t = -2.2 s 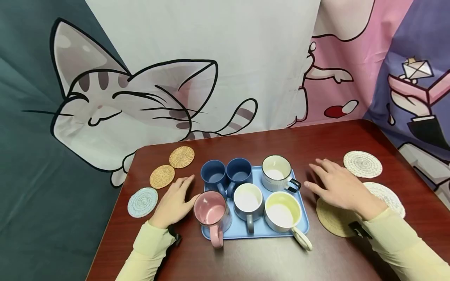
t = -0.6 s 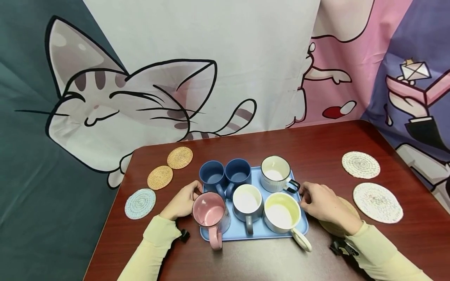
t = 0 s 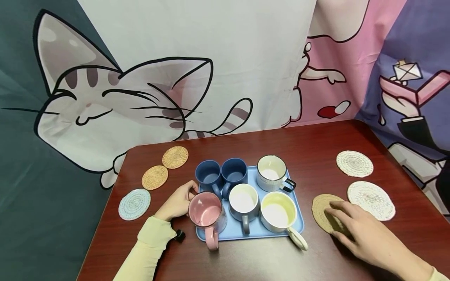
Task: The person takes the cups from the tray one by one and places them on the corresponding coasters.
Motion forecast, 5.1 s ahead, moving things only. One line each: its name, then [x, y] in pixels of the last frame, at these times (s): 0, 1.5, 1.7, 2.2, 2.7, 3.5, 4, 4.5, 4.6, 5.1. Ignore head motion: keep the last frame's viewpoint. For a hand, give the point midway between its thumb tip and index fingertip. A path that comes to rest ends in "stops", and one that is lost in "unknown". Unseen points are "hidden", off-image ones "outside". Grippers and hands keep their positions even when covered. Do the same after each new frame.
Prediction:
tan woven coaster: [332, 215] [314, 182] [310, 175] [298, 159] [285, 151] [276, 148] stops
right hand: [328, 224] [314, 191] [310, 184] [297, 168] [285, 159] [276, 155] [275, 154] [279, 156] [283, 157] [312, 157]

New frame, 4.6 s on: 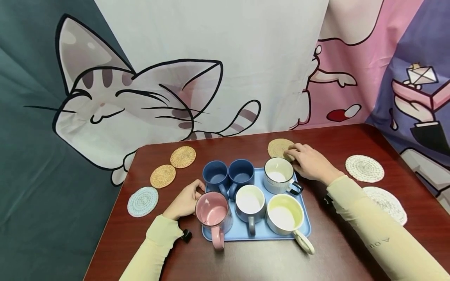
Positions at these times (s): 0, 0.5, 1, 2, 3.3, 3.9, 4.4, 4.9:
small white woven coaster: [364, 169] [364, 169] [365, 169] [358, 166] [324, 151] [319, 150] stops
right hand: [290, 160] [321, 161] [352, 168] [350, 168] [317, 154] [313, 154] stops

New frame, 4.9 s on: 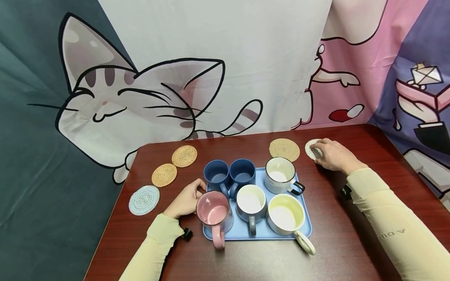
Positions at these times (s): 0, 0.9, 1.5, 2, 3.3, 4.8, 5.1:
large white speckled coaster: [383, 208] [383, 208] [383, 208] [383, 207] [369, 203] [335, 183] [335, 183]
right hand: [315, 154] [335, 165] [362, 194] [377, 210] [364, 205] [334, 188] [333, 187]

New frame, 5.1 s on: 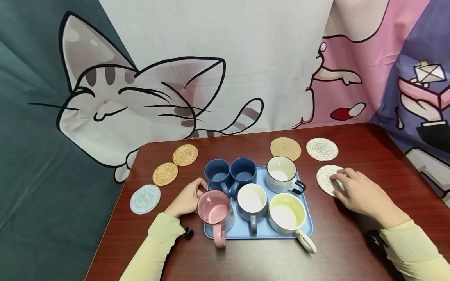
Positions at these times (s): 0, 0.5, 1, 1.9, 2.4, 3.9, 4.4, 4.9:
left hand: [209, 195] [209, 196] [209, 196] [207, 198] [206, 199] [206, 199] [199, 175] [192, 156]
right hand: [335, 187] [334, 186] [328, 182] [305, 201] [307, 202] stops

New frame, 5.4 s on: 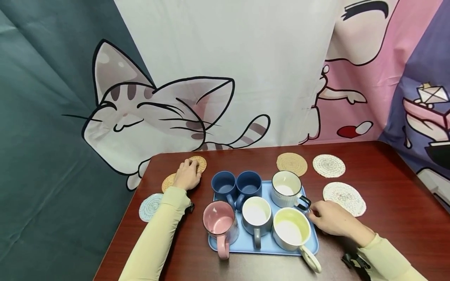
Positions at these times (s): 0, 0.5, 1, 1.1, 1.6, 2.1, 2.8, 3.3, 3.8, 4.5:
orange wicker coaster: [195, 166] [204, 165] [219, 165] [220, 165] [225, 166] stops
left hand: [197, 168] [207, 168] [221, 171] [222, 171] [225, 173] unknown

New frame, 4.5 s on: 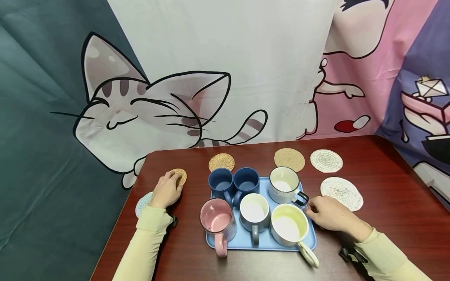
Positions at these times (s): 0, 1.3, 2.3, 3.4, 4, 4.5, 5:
orange wicker coaster: [175, 180] [192, 169] stops
light blue woven coaster: [149, 206] [149, 206] [149, 206] [149, 206] [149, 206] [152, 205] [162, 201]
left hand: [180, 180] [196, 171] [198, 169] [192, 176] [168, 196] [157, 204] [167, 201]

